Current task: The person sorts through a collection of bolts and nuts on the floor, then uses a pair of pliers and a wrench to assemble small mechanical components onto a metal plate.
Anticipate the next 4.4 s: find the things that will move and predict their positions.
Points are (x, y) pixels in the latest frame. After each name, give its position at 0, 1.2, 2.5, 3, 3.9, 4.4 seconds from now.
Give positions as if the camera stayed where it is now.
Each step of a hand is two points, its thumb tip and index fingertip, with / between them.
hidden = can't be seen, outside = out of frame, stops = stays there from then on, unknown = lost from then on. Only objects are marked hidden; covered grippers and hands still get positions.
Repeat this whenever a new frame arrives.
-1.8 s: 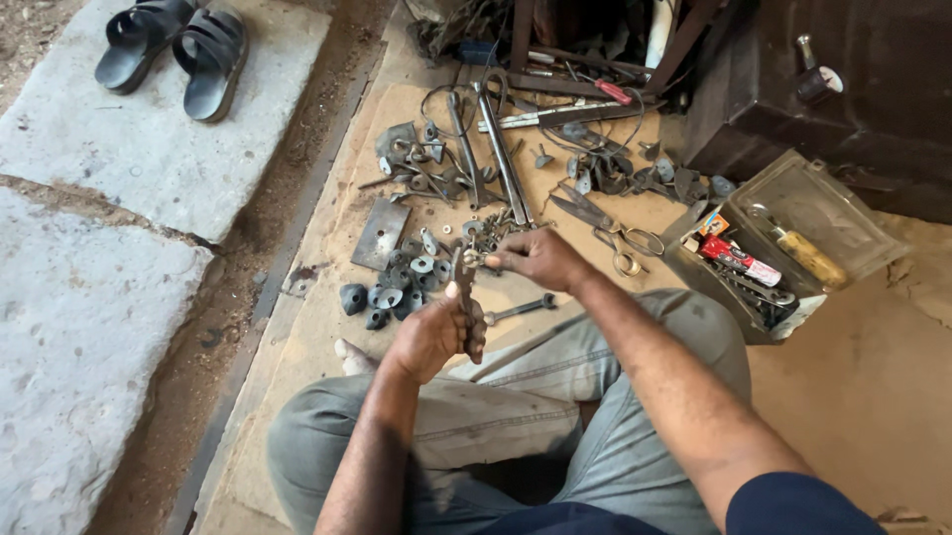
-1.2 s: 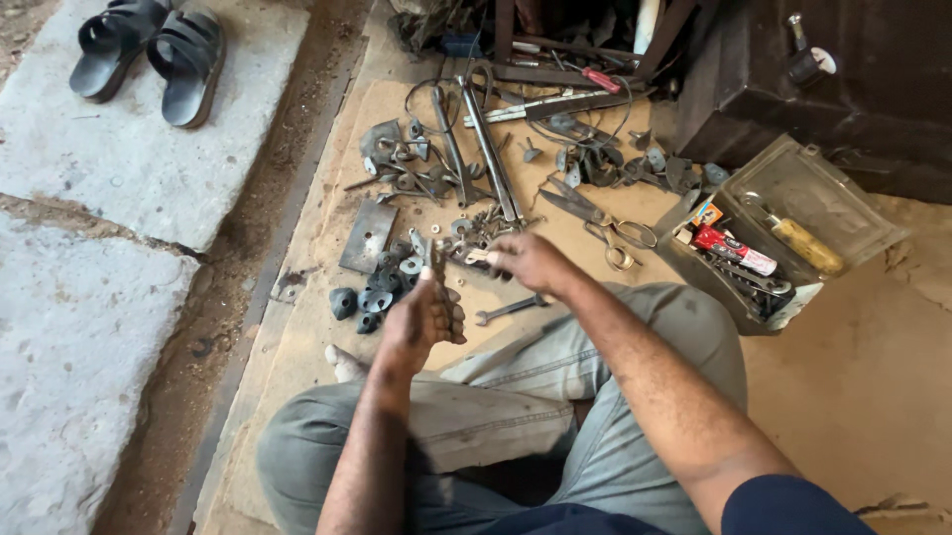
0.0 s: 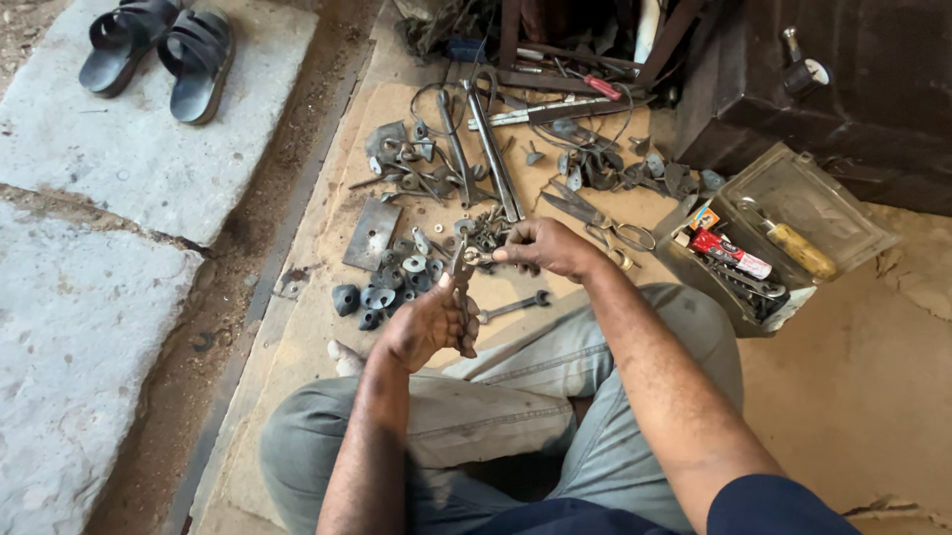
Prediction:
dark metal pliers: (460, 278) (442, 267) (432, 266) (441, 266) stops
small silver open-ended wrench: (488, 259) (487, 240) (467, 283) (464, 290) (485, 271) (462, 292)
left hand: (444, 277)/(474, 311) (426, 266)/(464, 291) (416, 269)/(453, 289) (427, 265)/(457, 288) stops
right hand: (497, 257)/(508, 258) (512, 238)/(506, 238) (478, 290)/(468, 294) (470, 288)/(460, 294) (492, 281)/(487, 283) (468, 294)/(458, 297)

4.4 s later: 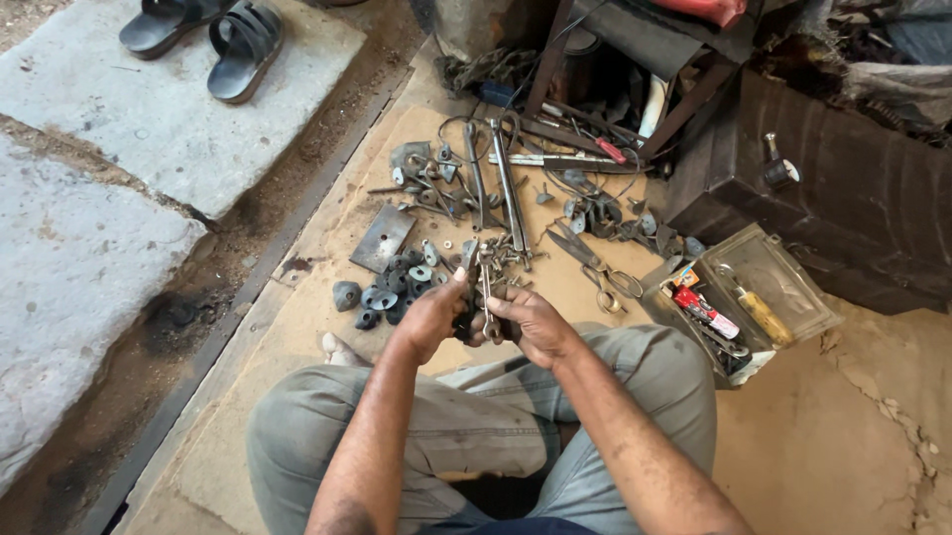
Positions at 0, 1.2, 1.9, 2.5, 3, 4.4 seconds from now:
small silver open-ended wrench: (486, 299) (515, 265) (490, 297) (511, 249) (500, 304) (518, 259)
right hand: (493, 301)/(482, 302) (523, 281)/(518, 280) (489, 291)/(481, 293) (526, 246)/(518, 242) (503, 292)/(496, 296) (516, 261)/(509, 262)

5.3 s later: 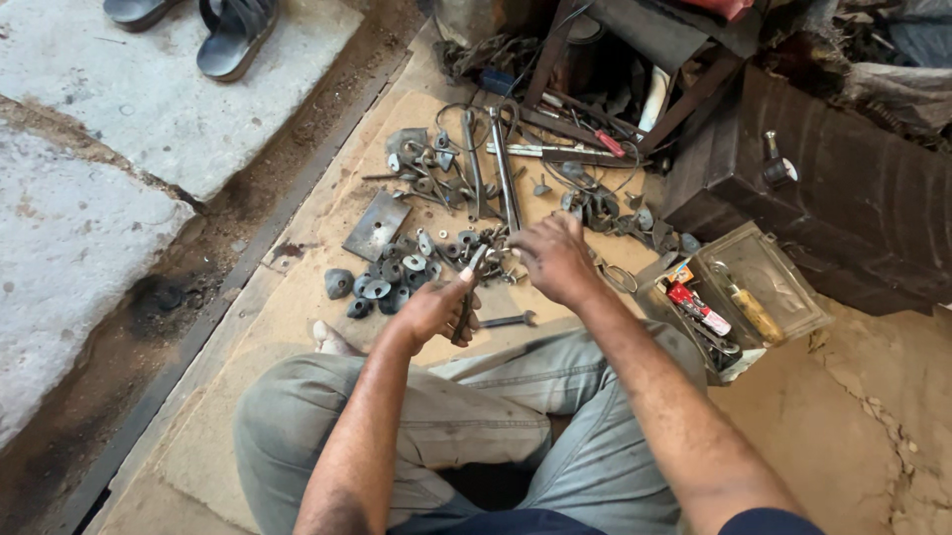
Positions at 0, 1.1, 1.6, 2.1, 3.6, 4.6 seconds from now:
small silver open-ended wrench: (509, 251) (478, 293) (505, 243) (498, 296) (505, 295) (516, 255)
right hand: (518, 253)/(509, 246) (490, 275)/(475, 275) (517, 240)/(506, 232) (502, 278)/(491, 278) (505, 279)/(495, 278) (522, 258)/(516, 249)

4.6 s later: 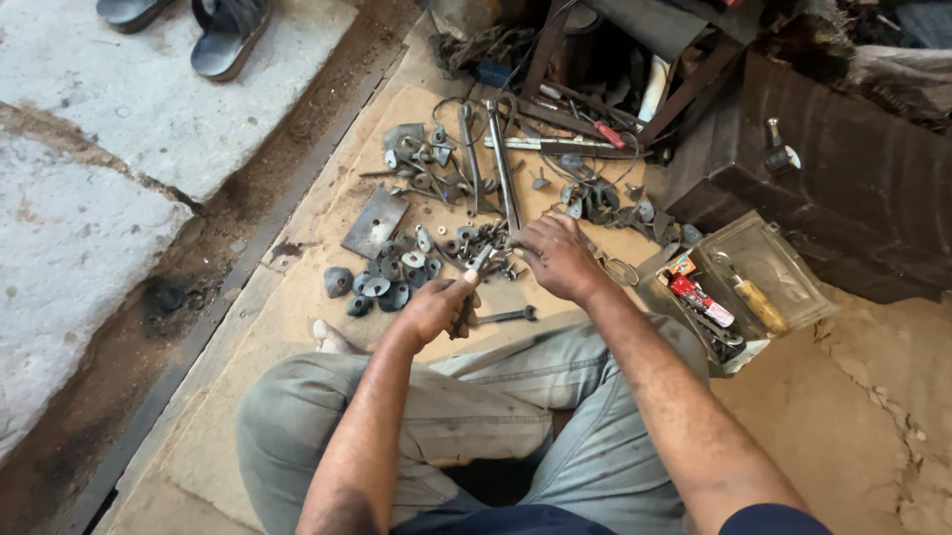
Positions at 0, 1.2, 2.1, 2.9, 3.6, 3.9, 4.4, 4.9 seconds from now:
dark metal pliers: (472, 279) (470, 280) (465, 282) (467, 282) (466, 285) (460, 278) (465, 283) (474, 300)
small silver open-ended wrench: (513, 250) (500, 259) (499, 261) (498, 260) (498, 265) (504, 265) (493, 280) (499, 281)
left hand: (470, 275)/(473, 305) (469, 297)/(477, 299) (467, 300)/(471, 304) (468, 302)/(468, 304) (478, 298)/(471, 309) (457, 273)/(469, 297) (456, 277)/(474, 295) (465, 292)/(481, 322)
right hand: (520, 253)/(514, 244) (495, 259)/(497, 272) (492, 262)/(496, 274) (492, 265)/(499, 270) (489, 269)/(495, 275) (504, 266)/(498, 273) (492, 281)/(483, 282) (505, 286)/(501, 281)

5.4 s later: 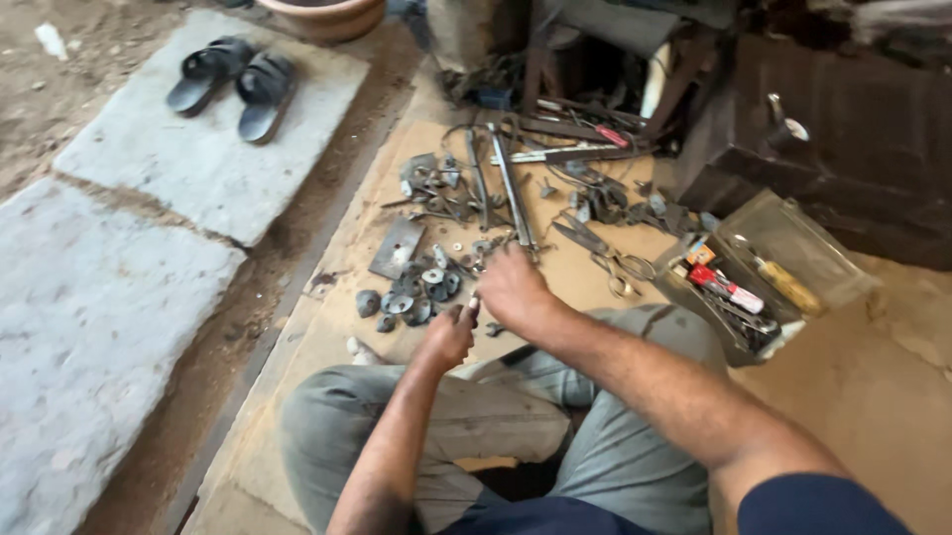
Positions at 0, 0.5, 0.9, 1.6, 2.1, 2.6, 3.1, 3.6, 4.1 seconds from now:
dark metal pliers: (469, 309) (440, 291) (407, 272) (425, 252) (434, 262) (434, 262) (448, 269) (472, 288) (452, 273)
small silver open-ended wrench: (488, 263) (454, 299) (496, 311) (476, 264) (473, 269) (461, 246) (474, 258) (497, 255) (510, 248)
left hand: (476, 298)/(474, 322) (443, 270)/(442, 287) (405, 263)/(425, 287) (416, 248)/(443, 268) (421, 254)/(451, 273) (420, 254)/(452, 272) (435, 257)/(465, 282) (470, 280)/(475, 311) (446, 262)/(463, 290)
right hand: (491, 290)/(497, 290) (455, 299)/(455, 298) (501, 278)/(499, 277) (471, 245)/(472, 255) (466, 250)/(462, 258) (463, 244)/(459, 246) (474, 255)/(471, 256) (504, 259)/(509, 258) (515, 254)/(510, 243)

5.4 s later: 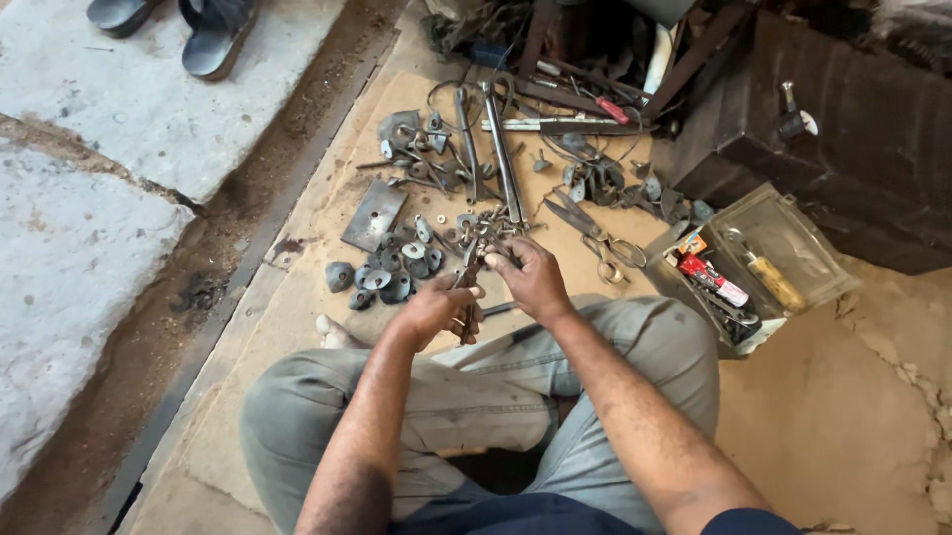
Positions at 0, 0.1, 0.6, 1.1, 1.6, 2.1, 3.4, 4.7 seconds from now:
dark metal pliers: (467, 276) (467, 276) (469, 284) (490, 292) (510, 303) (507, 286) (436, 270) (444, 286)
small silver open-ended wrench: (498, 254) (498, 253) (497, 258) (521, 264) (520, 255) (543, 251) (489, 293) (494, 296)
left hand: (476, 292)/(480, 295) (475, 294)/(482, 293) (475, 291)/(482, 296) (480, 283)/(500, 314) (495, 308)/(527, 318) (511, 333)/(468, 296) (417, 287)/(410, 268) (422, 297)/(416, 281)
right hand: (490, 260)/(497, 248) (492, 258)/(502, 245) (487, 260)/(494, 248) (506, 252)/(489, 248) (519, 265)/(498, 269) (532, 251)/(515, 261) (489, 287)/(472, 296) (492, 296)/(488, 300)

